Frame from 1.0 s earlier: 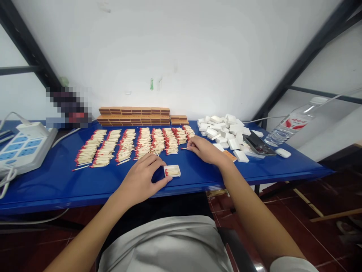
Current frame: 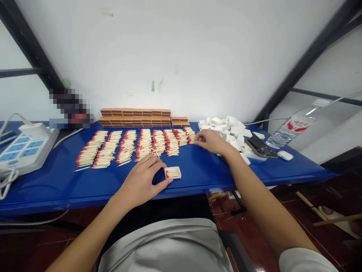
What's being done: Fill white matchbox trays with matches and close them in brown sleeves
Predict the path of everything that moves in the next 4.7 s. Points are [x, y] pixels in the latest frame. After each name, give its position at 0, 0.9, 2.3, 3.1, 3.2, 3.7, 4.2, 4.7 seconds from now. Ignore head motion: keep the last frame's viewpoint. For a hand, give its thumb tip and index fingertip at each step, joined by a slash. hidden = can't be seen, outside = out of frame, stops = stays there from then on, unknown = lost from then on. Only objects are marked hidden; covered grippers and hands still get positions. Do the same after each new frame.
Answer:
red-tipped match: hidden hidden [193, 143] [192, 144] [192, 144] [185, 154] hidden hidden
right hand: [197, 141]/[197, 144] [195, 144]/[197, 148] [196, 143]/[198, 146] [194, 145]/[197, 145] [195, 144]/[197, 145] [186, 153]/[191, 156] [183, 154]/[184, 156] [187, 146]/[186, 148]

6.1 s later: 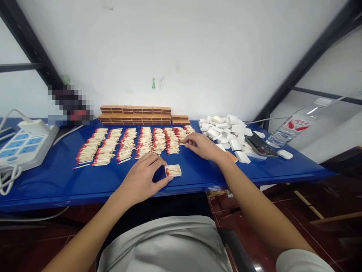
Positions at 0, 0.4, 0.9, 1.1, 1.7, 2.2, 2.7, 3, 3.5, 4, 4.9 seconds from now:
red-tipped match: hidden hidden hidden hidden [184, 145] [178, 161] hidden hidden hidden hidden hidden
red-tipped match: hidden hidden hidden hidden hidden hidden [194, 141] [194, 142] [186, 158] hidden hidden
right hand: [187, 144]/[185, 146] [186, 146]/[190, 150] [185, 147]/[188, 150] [184, 149]/[187, 153] [185, 147]/[188, 148] [180, 160]/[183, 163] [194, 139]/[195, 140] [197, 143]/[198, 144] [187, 157]/[191, 160] [190, 148]/[191, 151] [182, 162]/[186, 165]

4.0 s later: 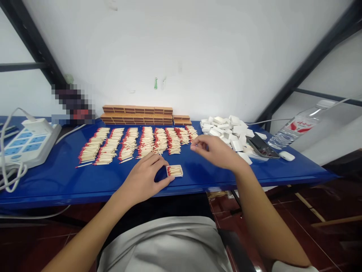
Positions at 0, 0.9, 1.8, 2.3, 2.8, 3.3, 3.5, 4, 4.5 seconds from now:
red-tipped match: hidden hidden hidden hidden hidden hidden [187, 147] [186, 155] [175, 167]
right hand: [192, 148]/[193, 151] [183, 162]/[187, 166] [177, 168]/[182, 171] [176, 168]/[179, 171] [177, 170]/[182, 173] [189, 147]/[187, 146] [189, 147]/[189, 149] [189, 153]/[192, 157] [181, 165]/[182, 168]

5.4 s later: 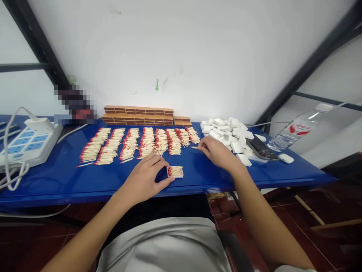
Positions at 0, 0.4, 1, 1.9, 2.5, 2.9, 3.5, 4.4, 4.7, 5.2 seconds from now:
red-tipped match: [195, 147] [177, 167] hidden hidden hidden hidden hidden hidden hidden hidden
red-tipped match: hidden hidden hidden hidden hidden [195, 142] [195, 144] [177, 166] [175, 167] hidden
right hand: [199, 147]/[201, 150] [183, 166]/[184, 170] [181, 168]/[183, 171] [181, 168]/[178, 173] [196, 145]/[194, 146] [199, 144]/[199, 145] [198, 145]/[201, 147] [181, 165]/[185, 168] [180, 165]/[183, 168] [179, 168]/[181, 171]

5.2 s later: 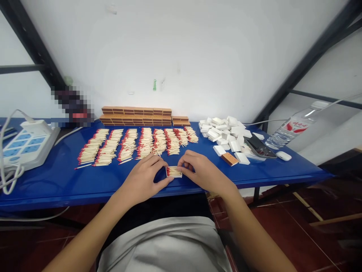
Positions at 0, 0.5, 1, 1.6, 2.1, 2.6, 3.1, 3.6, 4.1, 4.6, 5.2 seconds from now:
brown matchbox sleeve: [230, 159] [230, 159] [229, 158] [193, 170] [191, 167] [192, 166] [188, 168] [177, 174] [176, 174] [186, 116] [178, 116]
left hand: [173, 177]/[168, 171] [173, 177]/[169, 172] [172, 176]/[168, 172] [172, 173]/[169, 168] [171, 175]/[171, 166] [173, 178]/[175, 166] [174, 179]/[176, 164] [176, 189]/[176, 166] [175, 185]/[173, 169] [170, 172]/[171, 163] [170, 173]/[171, 168]
right hand: [177, 168]/[180, 171] [177, 170]/[171, 174] [219, 155]/[223, 154] [187, 178]/[187, 167] [187, 175]/[185, 160] [189, 174]/[186, 159] [187, 176]/[183, 160] [180, 180]/[172, 160] [178, 183]/[171, 162] [186, 122]/[186, 116] [178, 116]/[178, 115]

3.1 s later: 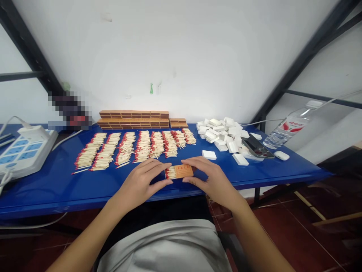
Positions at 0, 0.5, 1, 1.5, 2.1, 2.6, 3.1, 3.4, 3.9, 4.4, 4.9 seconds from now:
brown matchbox sleeve: [184, 171] [173, 177] [172, 177] [182, 118] [175, 118] stops
left hand: [171, 182]/[172, 166] [173, 192]/[172, 169] [172, 188]/[170, 172] [167, 175]/[168, 166] [167, 176]/[168, 171] stops
right hand: [184, 179]/[180, 163] [177, 183]/[168, 163] [175, 186]/[168, 165] [183, 124]/[183, 118] [176, 119]/[176, 117] [170, 120]/[173, 117] [171, 121]/[173, 118] [171, 121]/[174, 118] [171, 121]/[174, 117] [177, 119]/[174, 117] [176, 119]/[173, 118]

